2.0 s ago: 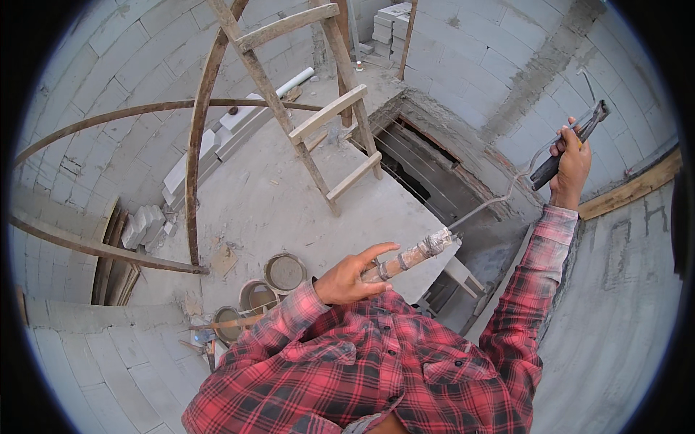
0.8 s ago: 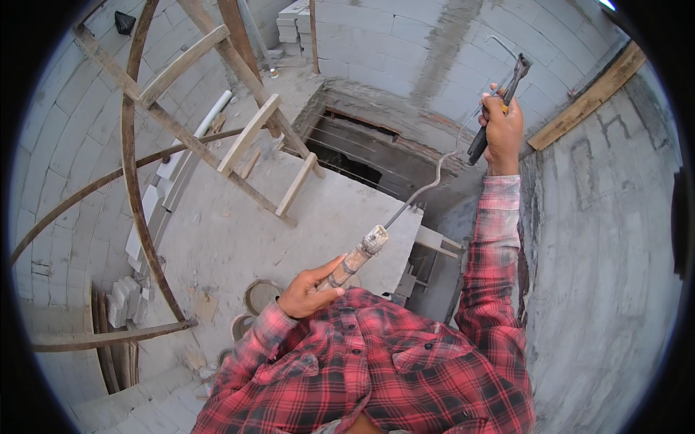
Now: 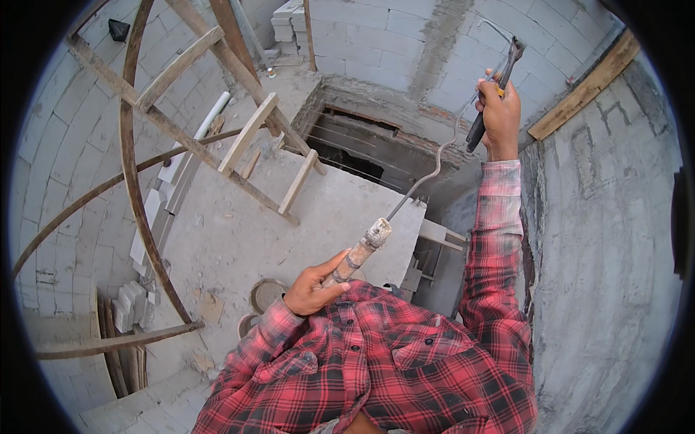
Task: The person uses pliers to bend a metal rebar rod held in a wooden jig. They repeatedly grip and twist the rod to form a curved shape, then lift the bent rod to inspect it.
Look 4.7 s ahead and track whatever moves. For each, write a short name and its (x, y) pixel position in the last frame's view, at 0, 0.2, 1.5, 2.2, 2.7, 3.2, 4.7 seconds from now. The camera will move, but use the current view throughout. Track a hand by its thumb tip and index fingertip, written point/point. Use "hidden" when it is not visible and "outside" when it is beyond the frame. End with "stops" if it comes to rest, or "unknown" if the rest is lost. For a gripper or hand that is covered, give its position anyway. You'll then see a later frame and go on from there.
hooked metal rod with wooden handle: (416, 187) (415, 185) (56, 119) (194, 63) (223, 70) (301, 99) (333, 131)
black-handled pliers: (497, 90) (499, 88) (419, 241) (388, 225) (413, 214) (525, 92) (570, 76)
left hand: (346, 286)/(348, 248) (345, 288)/(347, 250) (60, 226)/(63, 218) (149, 180)/(159, 183) (170, 182)/(198, 200) (226, 208)/(253, 234) (254, 233)/(281, 257)
right hand: (481, 80)/(484, 71) (483, 79)/(485, 70) (415, 227)/(415, 225) (384, 218)/(385, 213) (412, 206)/(414, 200) (519, 95)/(510, 72) (566, 85)/(548, 58)

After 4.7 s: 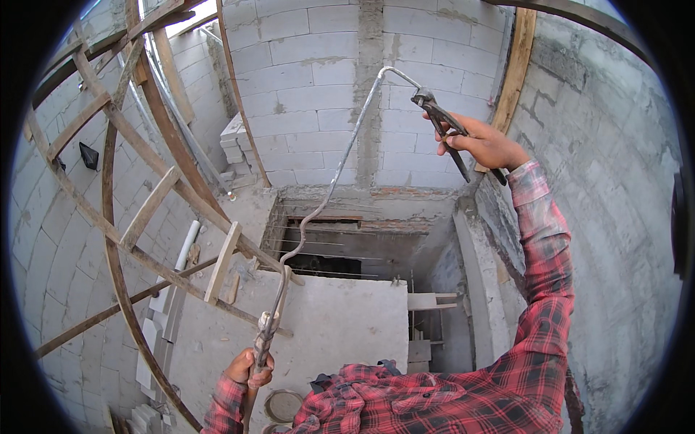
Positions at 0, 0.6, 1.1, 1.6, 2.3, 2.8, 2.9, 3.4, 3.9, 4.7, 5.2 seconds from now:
hooked metal rod with wooden handle: (285, 258) (283, 263) (292, 264) (318, 272) (372, 265) (340, 259) (338, 257) (333, 266) (343, 197) (327, 197) (329, 195)
black-handled pliers: (454, 128) (449, 114) (456, 144) (482, 160) (430, 319) (394, 200) (386, 193) (390, 179) (445, 157) (405, 119) (394, 109)
left hand: (245, 351)/(273, 366) (246, 355)/(272, 369) (261, 357)/(293, 361) (259, 330)/(307, 299) (333, 346)/(326, 350) (301, 365)/(309, 371) (298, 365)/(310, 372) (354, 221)/(360, 195) (338, 207)/(350, 195) (321, 202)/(336, 197) (319, 203)/(337, 203)
right hand: (452, 139)/(431, 123) (461, 129)/(437, 115) (448, 144)/(438, 150) (474, 159)/(461, 163) (436, 307)/(432, 308) (396, 186)/(389, 179) (377, 184)/(375, 173) (378, 180)/(371, 170) (438, 162)/(434, 169) (416, 121)/(399, 125) (405, 105)/(376, 116)

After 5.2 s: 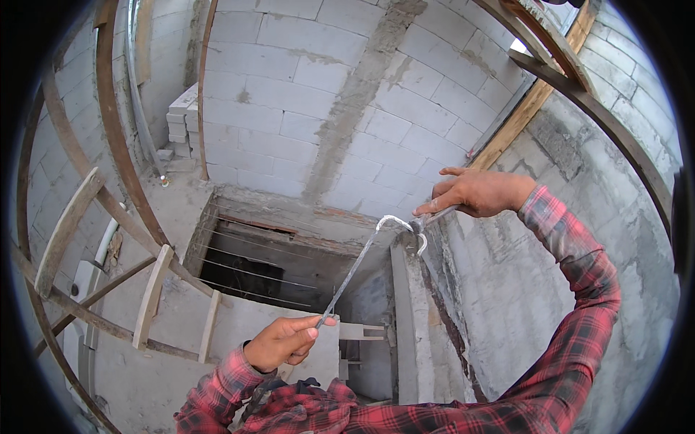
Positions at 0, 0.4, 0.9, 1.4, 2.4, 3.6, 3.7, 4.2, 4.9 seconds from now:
hooked metal rod with wooden handle: (327, 314) (326, 311) (326, 313) (321, 315) (305, 313) (283, 296) (285, 296) (299, 301) (291, 294)
black-handled pliers: (442, 213) (431, 200) (427, 201) (422, 213) (429, 214) (348, 250) (348, 251) (395, 231) (392, 198)
left hand: (316, 330)/(335, 321) (313, 326)/(331, 321) (314, 326)/(334, 324) (310, 328)/(330, 325) (296, 323)/(312, 328) (338, 223)/(350, 229) (339, 223)/(351, 230) (344, 211)/(371, 219) (334, 211)/(363, 218)
right hand: (455, 210)/(416, 215) (438, 183)/(403, 205) (428, 195)/(425, 200) (430, 199)/(429, 201) (440, 216)/(422, 206) (370, 304)/(360, 309) (367, 308)/(354, 309) (438, 255)/(409, 257) (414, 211)/(383, 202)

